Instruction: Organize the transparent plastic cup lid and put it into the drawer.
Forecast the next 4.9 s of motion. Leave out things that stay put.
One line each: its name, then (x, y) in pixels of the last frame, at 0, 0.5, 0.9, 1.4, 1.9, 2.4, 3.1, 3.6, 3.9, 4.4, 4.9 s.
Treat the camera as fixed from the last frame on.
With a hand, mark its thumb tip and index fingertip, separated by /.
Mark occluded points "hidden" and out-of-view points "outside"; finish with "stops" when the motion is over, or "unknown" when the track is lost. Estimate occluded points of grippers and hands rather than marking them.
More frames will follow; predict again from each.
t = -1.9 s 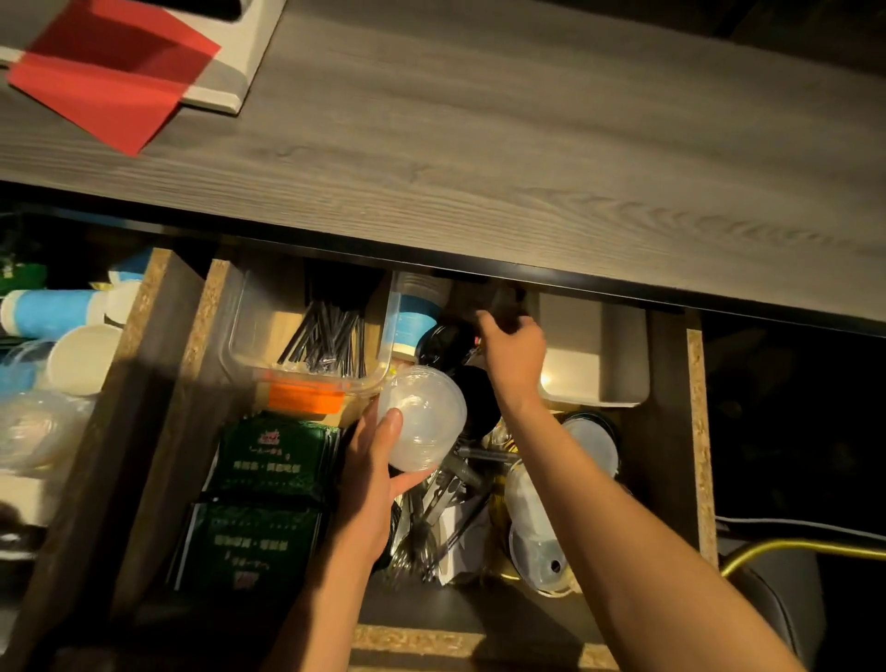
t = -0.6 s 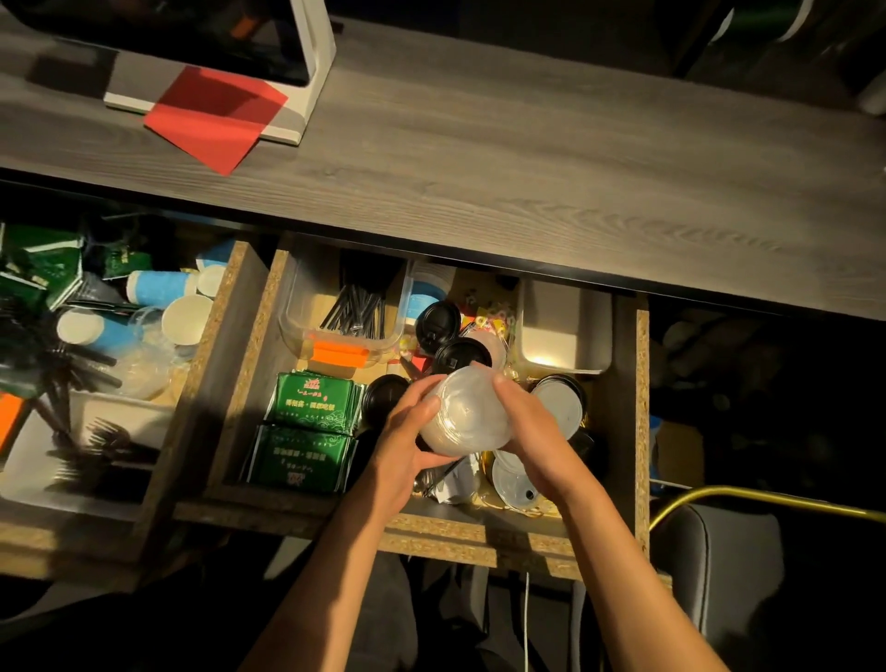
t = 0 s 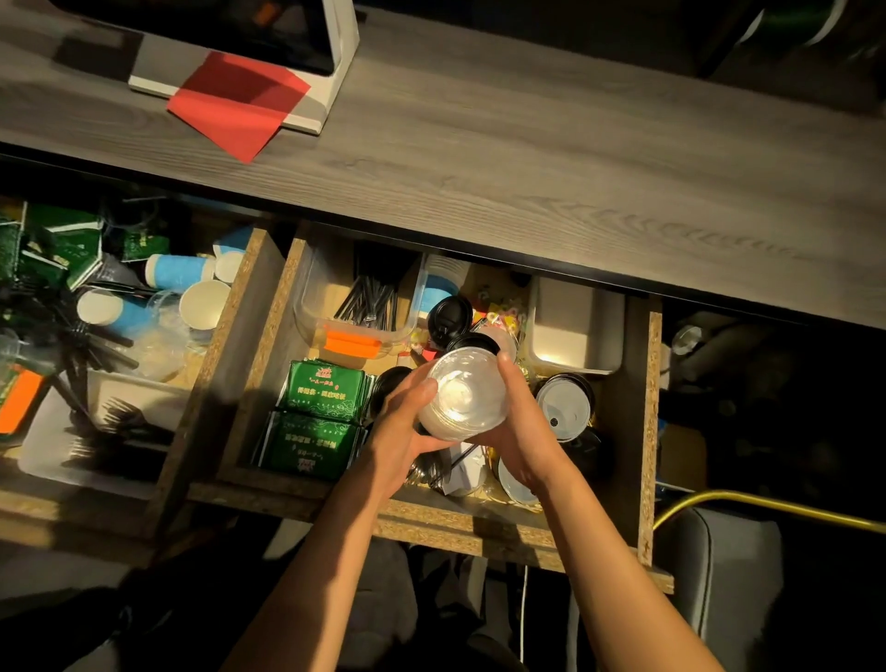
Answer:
stack of clear plastic cups: (464, 394) (436, 386) (416, 401) (342, 384) (333, 383) (340, 383) (419, 434) (410, 408) (411, 410) (408, 425) (401, 423)
black cup lid: hidden hidden (376, 452) (376, 452) (377, 449) (392, 436) (498, 412) (514, 396) stops
left hand: (440, 381)/(447, 363) (420, 362)/(430, 358) (404, 374)/(421, 367) (336, 378)/(323, 364) (304, 370)/(304, 366) (311, 369)/(316, 362) (400, 414)/(401, 407) (383, 389)/(382, 381) (391, 388)/(397, 381) (387, 407)/(389, 395) (380, 406)/(374, 395)
right hand: (496, 352)/(456, 361) (452, 351)/(431, 351) (430, 356)/(411, 368) (446, 353)/(421, 363) (380, 445)/(402, 409) (400, 440)/(413, 410) (495, 423)/(512, 402) (444, 399)/(442, 388) (447, 390)/(419, 397) (472, 473)/(466, 470) (452, 472)/(459, 478)

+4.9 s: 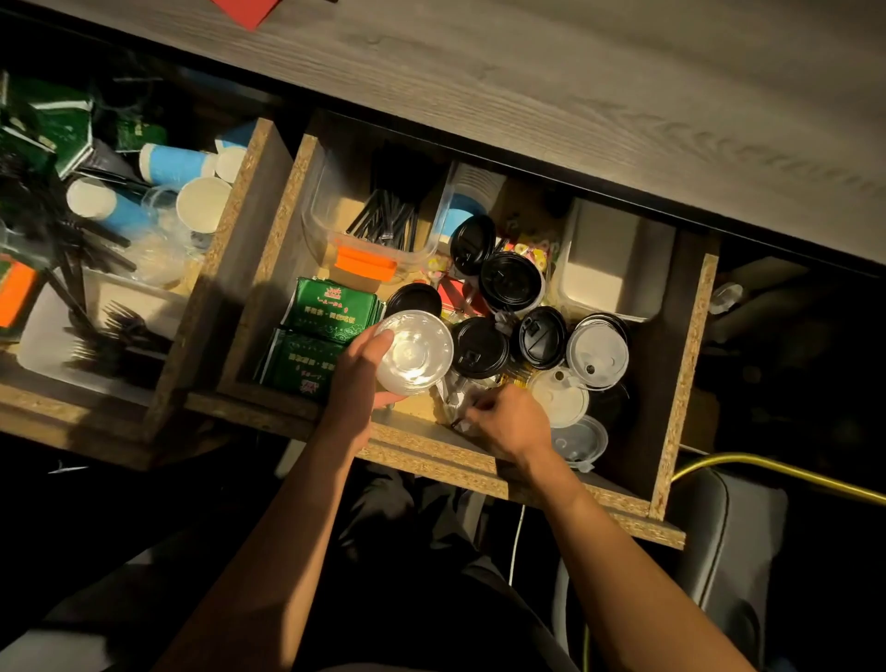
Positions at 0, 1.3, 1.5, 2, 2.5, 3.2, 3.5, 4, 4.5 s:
stack of clear plastic cups: (413, 352) (429, 343) (452, 333) (447, 326) (430, 384) (429, 386) (398, 364) (377, 324) (324, 287)
translucent flat cup lid: (558, 396) (506, 355) (544, 326) (578, 325) (566, 320) stops
left hand: (392, 331)/(385, 319) (406, 317)/(400, 309) (430, 306)/(427, 293) (426, 297)/(428, 291) (414, 351)/(422, 336) (382, 339)/(393, 348) (387, 347)/(388, 321) (362, 311)/(377, 287) (302, 271)/(305, 263)
right hand: (462, 409)/(469, 415) (533, 368)/(528, 372) (578, 344)/(569, 345) (578, 346)/(578, 324) (432, 382)/(430, 364) (429, 381)/(432, 357) (405, 346)/(405, 335) (392, 295)/(383, 296) (386, 383)/(393, 388)

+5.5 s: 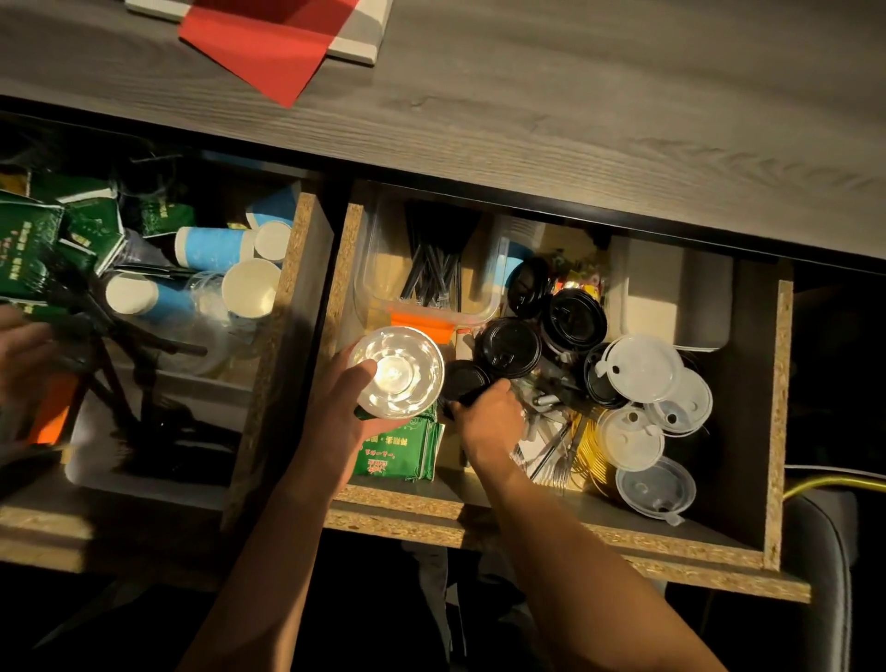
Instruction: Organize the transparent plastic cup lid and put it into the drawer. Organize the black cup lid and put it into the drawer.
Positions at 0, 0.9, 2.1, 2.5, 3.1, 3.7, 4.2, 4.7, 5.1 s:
stack of clear plastic cups: (396, 373) (462, 390) (421, 361) (472, 386) (500, 449) (466, 444) (469, 455) (478, 458) (478, 456)
black cup lid: (464, 384) (607, 369) (631, 343) stops
metal table knife: hidden hidden (469, 407) (535, 335) (585, 325) stops
left hand: (374, 365)/(378, 343) (450, 381)/(447, 357) (402, 349)/(401, 333) (459, 368)/(456, 349) (499, 424)/(500, 397) (427, 398)/(438, 403) (444, 410)/(458, 428) (475, 404)/(494, 419) (597, 364)/(604, 358)
right hand: (453, 400)/(494, 390) (598, 381)/(601, 371) (461, 411)/(463, 414) (552, 363)/(549, 351) (501, 441)/(493, 422) (469, 439)/(473, 425) (487, 424)/(483, 413) (519, 411)/(507, 407) (682, 383)/(691, 366)

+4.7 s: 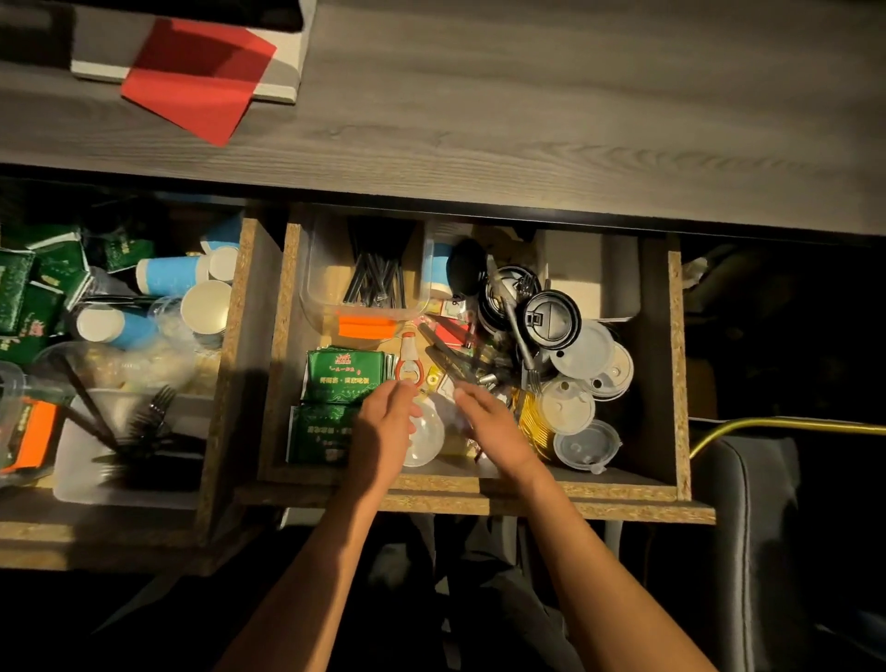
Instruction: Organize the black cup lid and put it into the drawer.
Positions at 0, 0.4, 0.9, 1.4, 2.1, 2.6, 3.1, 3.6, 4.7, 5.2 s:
black cup lid: (551, 320) (551, 320) (550, 345) (502, 332) (439, 331) (433, 334) (464, 307) (550, 290) (557, 209) hidden
stack of black cup lids: (509, 295) (509, 295) (509, 295) (509, 295) (501, 317) (497, 327) (585, 286) (609, 261) (656, 220) (714, 147)
translucent cup lid with sip hole: hidden hidden hidden hidden hidden hidden (593, 279) (560, 283) (588, 216) (557, 174)
left hand: (407, 383)/(424, 394) (508, 338)/(518, 332) (525, 331)/(520, 320) (489, 299)/(506, 290) (413, 286)/(453, 302) (404, 295)/(446, 306) (441, 263)/(472, 274) (518, 219)/(574, 251) (732, 238)/(623, 121) (519, 181)/(531, 148)
right hand: (448, 385)/(445, 386) (589, 347)/(599, 332) (567, 324)/(571, 327) (527, 301)/(534, 334) (480, 314)/(511, 285) (489, 327)/(505, 295) (590, 280)/(625, 249) (659, 240)/(633, 234) (690, 178)/(649, 191) (776, 133)/(739, 141)

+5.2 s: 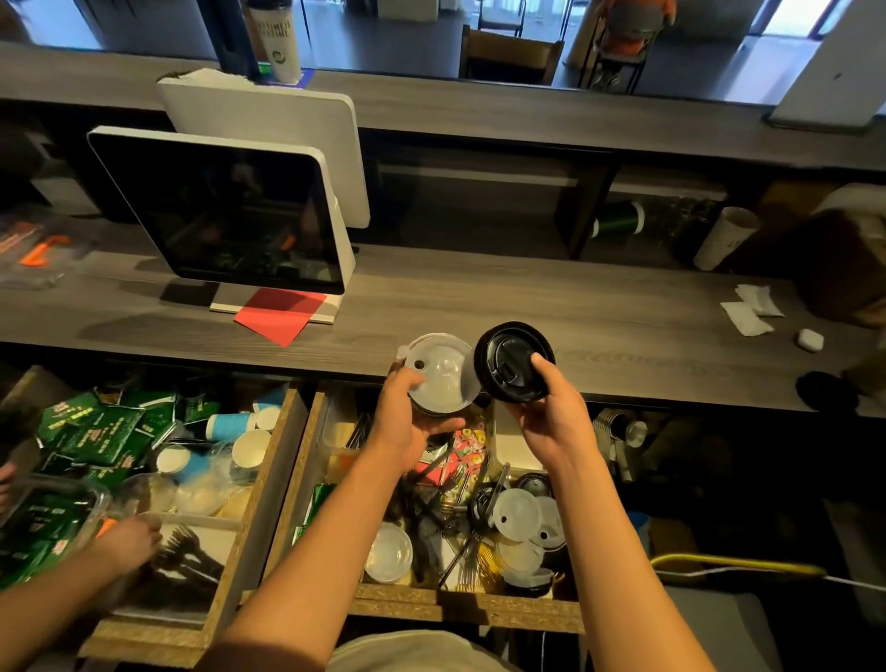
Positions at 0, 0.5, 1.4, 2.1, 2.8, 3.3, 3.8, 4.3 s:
stack of black cup lids: (514, 362) (491, 378) (460, 402) (455, 424) (436, 432) (433, 416) (434, 425) (438, 440)
translucent cup lid with sip hole: (442, 373) (445, 370) (448, 372) (470, 397) (451, 403) (477, 404) (459, 412) (465, 429)
left hand: (425, 376)/(431, 363) (425, 364)/(435, 352) (427, 369)/(434, 348) (451, 378)/(442, 361) (432, 392)/(451, 390) (422, 401)/(435, 402) (443, 401)/(443, 393) (439, 417)/(443, 403)
right hand: (524, 359)/(516, 361) (489, 358)/(490, 347) (469, 366)/(449, 371) (471, 390)/(462, 388) (434, 411)/(449, 365) (473, 401)/(483, 372) (448, 413)/(482, 384) (460, 424)/(474, 415)

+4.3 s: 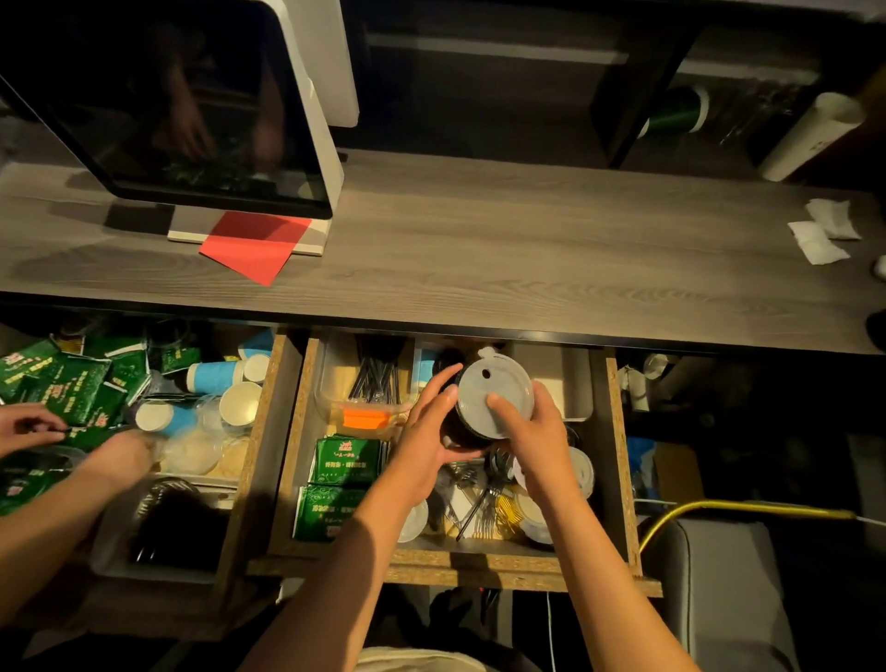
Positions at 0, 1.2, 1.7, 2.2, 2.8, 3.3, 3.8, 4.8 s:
stack of black cup lids: (464, 416) (403, 424) (403, 427) (447, 430) (487, 456) (474, 455) (474, 451) (483, 458)
translucent cup lid with sip hole: (494, 396) (471, 417) stops
black cup lid: hidden (449, 367) (452, 362) (449, 425) hidden hidden hidden hidden
black cup lid: hidden (555, 437) (555, 437) (555, 437) (555, 437) (559, 436) (553, 438) (483, 456)
left hand: (464, 387)/(467, 365) (393, 413)/(393, 395) (389, 411)/(392, 398) (423, 401)/(438, 402) (481, 441)/(482, 424) (470, 444)/(458, 423) (472, 437)/(460, 422) (475, 455)/(481, 426)
right hand: (489, 393)/(504, 377) (479, 396)/(486, 384) (443, 371)/(445, 371) (443, 462)/(442, 450) (501, 438)/(489, 427) (566, 430)/(576, 422) (561, 438)/(563, 423) (501, 434)/(489, 424)

